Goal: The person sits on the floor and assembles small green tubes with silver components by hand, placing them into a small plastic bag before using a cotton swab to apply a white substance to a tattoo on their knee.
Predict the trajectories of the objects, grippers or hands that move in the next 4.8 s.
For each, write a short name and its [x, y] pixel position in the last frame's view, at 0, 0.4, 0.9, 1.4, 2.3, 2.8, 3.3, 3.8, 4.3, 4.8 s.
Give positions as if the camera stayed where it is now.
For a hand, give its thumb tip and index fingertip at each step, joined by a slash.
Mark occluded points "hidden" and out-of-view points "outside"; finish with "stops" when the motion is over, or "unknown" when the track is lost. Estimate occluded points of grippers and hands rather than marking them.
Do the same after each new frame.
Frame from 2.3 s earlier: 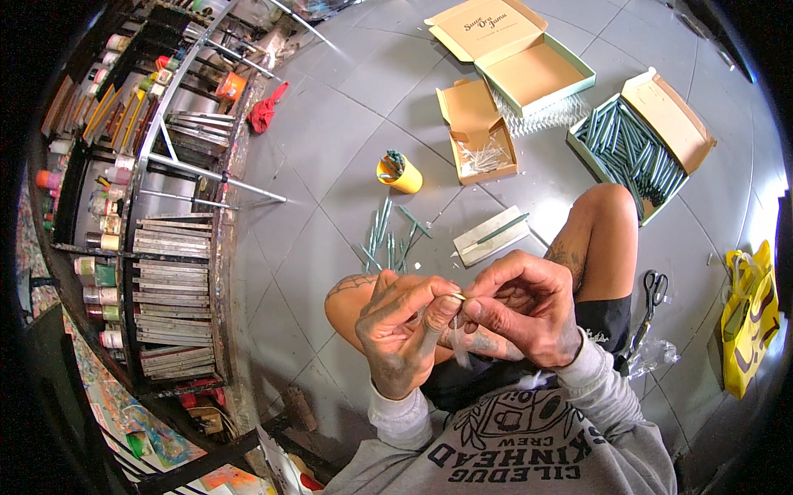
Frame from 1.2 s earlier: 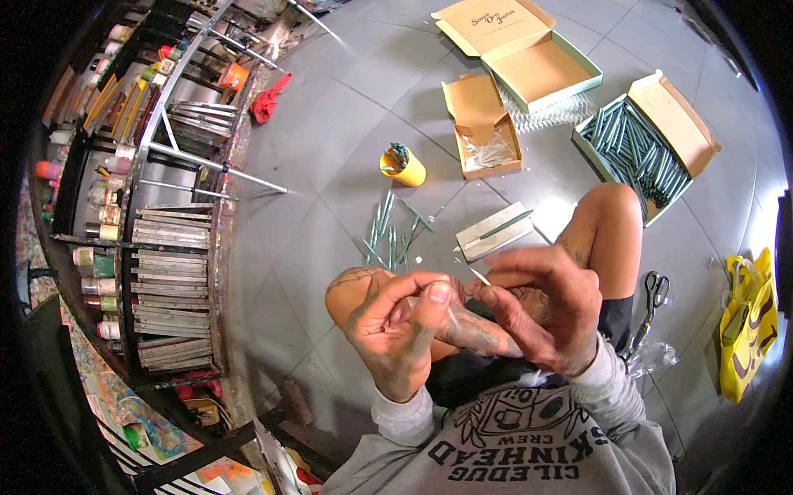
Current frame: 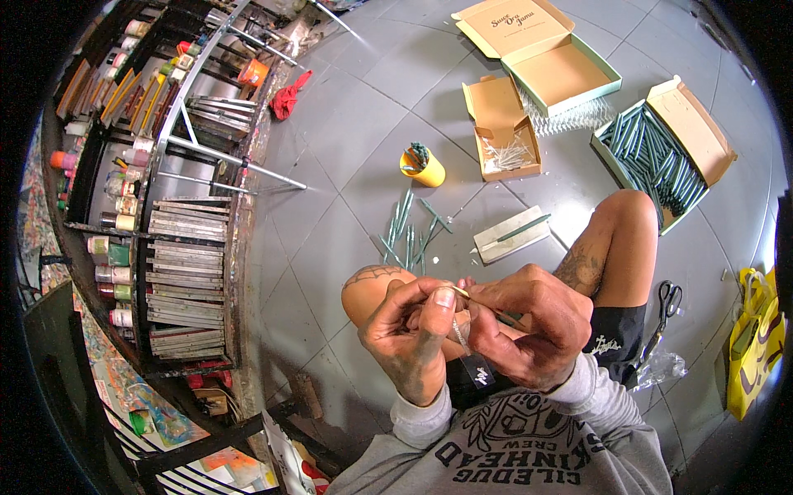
thin wooden stick: [477, 303] [476, 302] [491, 290] [510, 296] [523, 293] [519, 283] [512, 290] [473, 276] [443, 292] [441, 291]
left hand: [446, 291]/[439, 278] [444, 295]/[439, 281] [454, 293]/[444, 280] [464, 294]/[460, 284] [458, 304]/[467, 283] [460, 301]/[462, 284] [465, 298]/[451, 276] [438, 283]/[425, 270] [420, 286]/[420, 277] [422, 289]/[417, 277]
right hand: [475, 310]/[485, 300] [476, 310]/[485, 297] [486, 298]/[477, 283] [494, 308]/[490, 290] [494, 293]/[499, 286] [494, 289]/[496, 282] [484, 296]/[483, 293] [492, 298]/[486, 267] [472, 314]/[464, 286] [472, 313]/[464, 288]

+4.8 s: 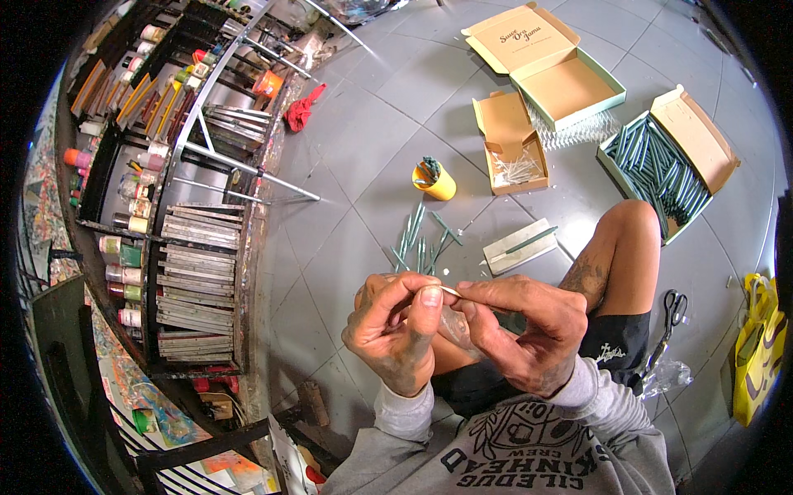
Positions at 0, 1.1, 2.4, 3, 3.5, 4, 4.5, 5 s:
thin wooden stick: [451, 292] [453, 285] [463, 281] [461, 285] [465, 284] [468, 283] [476, 284] [486, 291]
small clear plastic bag: [455, 327] [454, 324] [466, 312] [466, 302] [449, 280] [471, 262] [462, 262] [457, 257]
left hand: [433, 291]/[429, 281] [439, 292]/[438, 279] [447, 290]/[447, 274] [460, 288]/[443, 270] [447, 289]/[422, 281] [464, 294]/[452, 276] [462, 289]/[458, 275] [456, 287]/[461, 276]
right hand: [479, 313]/[472, 289] [478, 297]/[468, 280] [475, 303]/[476, 273] [501, 298]/[473, 274] [501, 299]/[481, 277] [501, 296]/[478, 273] [500, 295]/[484, 273] [499, 301]/[483, 277]

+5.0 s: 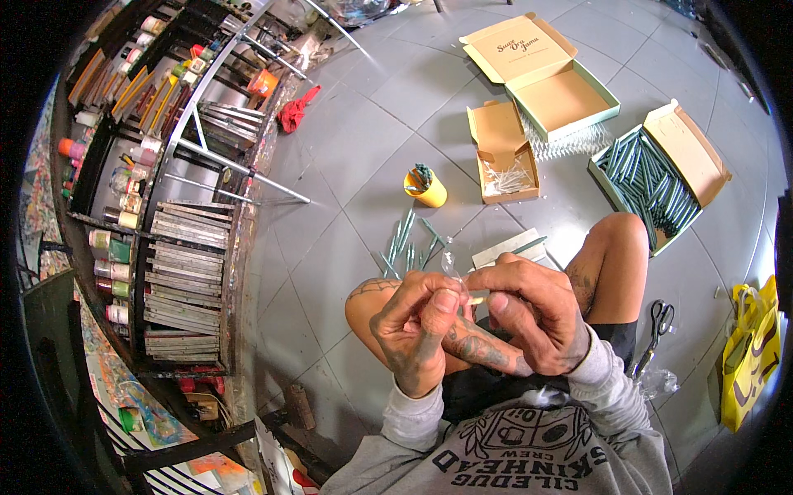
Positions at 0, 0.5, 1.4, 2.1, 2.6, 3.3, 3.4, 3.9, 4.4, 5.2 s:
thin wooden stick: [477, 301] [461, 306] [387, 317] [390, 317] [392, 316] [392, 317] [392, 317] [396, 313] [405, 304] hidden
small clear plastic bag: [450, 267] [418, 297] [378, 307] [379, 306] [381, 306] [384, 305] [385, 304] [387, 302] [388, 294] [395, 292]
left hand: [448, 296]/[452, 286] [424, 311]/[425, 300] [374, 333]/[370, 324] [372, 326]/[367, 322] [374, 325]/[365, 323] [380, 323]/[370, 330] stops
right hand: [490, 310]/[475, 287] [433, 317]/[439, 304] [374, 330]/[374, 321] [380, 321]/[381, 312] [380, 321]/[382, 313] [379, 320]/[383, 313] [379, 320]/[383, 314] [383, 320]/[385, 312] [383, 310]/[392, 303] [397, 297]/[402, 293]

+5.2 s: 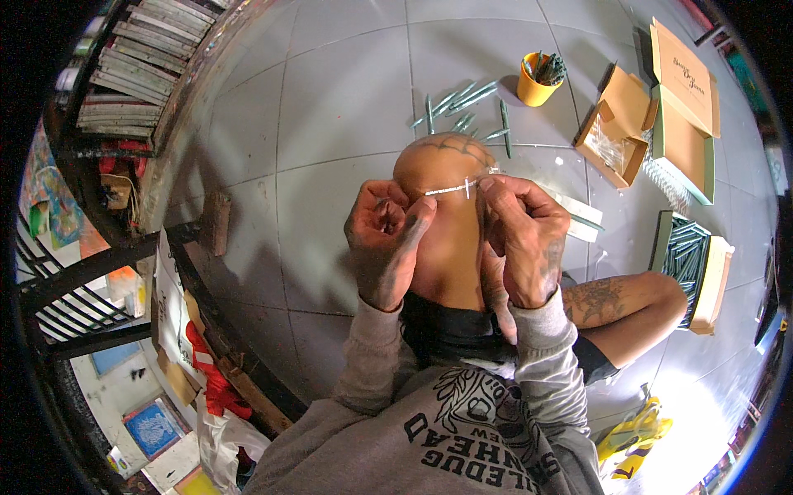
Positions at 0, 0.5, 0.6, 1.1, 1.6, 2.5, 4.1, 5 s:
thin white strip: [446, 191] [439, 192] [438, 192] [432, 192] [428, 193] [420, 192] stops
left hand: [430, 199]/[406, 200] [424, 201]/[400, 202] [424, 198]/[399, 201] [415, 196]/[394, 200] [412, 198]/[387, 199] [401, 196]/[380, 199] stops
right hand: [489, 190]/[488, 185] [491, 183]/[486, 182] [491, 181]/[486, 180] [491, 178]/[484, 177] [495, 176]/[485, 176] stops

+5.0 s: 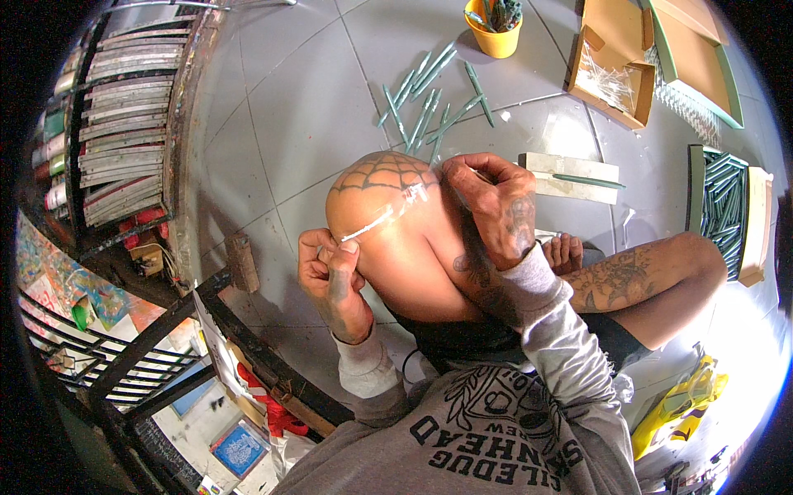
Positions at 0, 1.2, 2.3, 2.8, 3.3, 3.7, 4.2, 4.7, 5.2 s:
small clear plastic bag: [416, 192] [416, 190] [404, 201] [404, 201] [404, 201] [404, 201] [404, 201] [404, 201] [396, 208]
thin white strip: [367, 226] [366, 227] [368, 223] [380, 221] [381, 222] [366, 232] [350, 231] stops
left hand: [346, 239]/[332, 248] [344, 240]/[333, 242] [350, 239]/[336, 246] [364, 245]/[344, 244] [367, 246]/[349, 243] [349, 260]/[350, 244] [330, 255]/[338, 252] [327, 250]/[339, 245] [332, 250]/[342, 247]
right hand: [454, 168]/[452, 167] [457, 166]/[456, 165] [495, 155]/[495, 153] [706, 233]/[702, 223] [724, 305]/[732, 293] [672, 303]/[671, 295] [669, 305]/[671, 299] [489, 236]/[491, 226] [436, 214]/[424, 204]

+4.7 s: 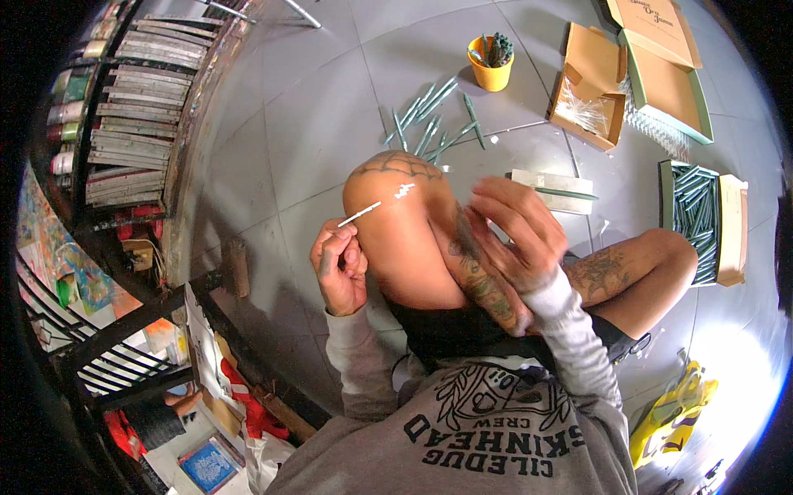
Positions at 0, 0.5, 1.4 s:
left hand: [339, 230]/[349, 228] [343, 231]/[352, 229] [376, 258]/[389, 259]
right hand: [481, 218]/[483, 202] [437, 201]/[430, 186] [526, 144]/[534, 137]

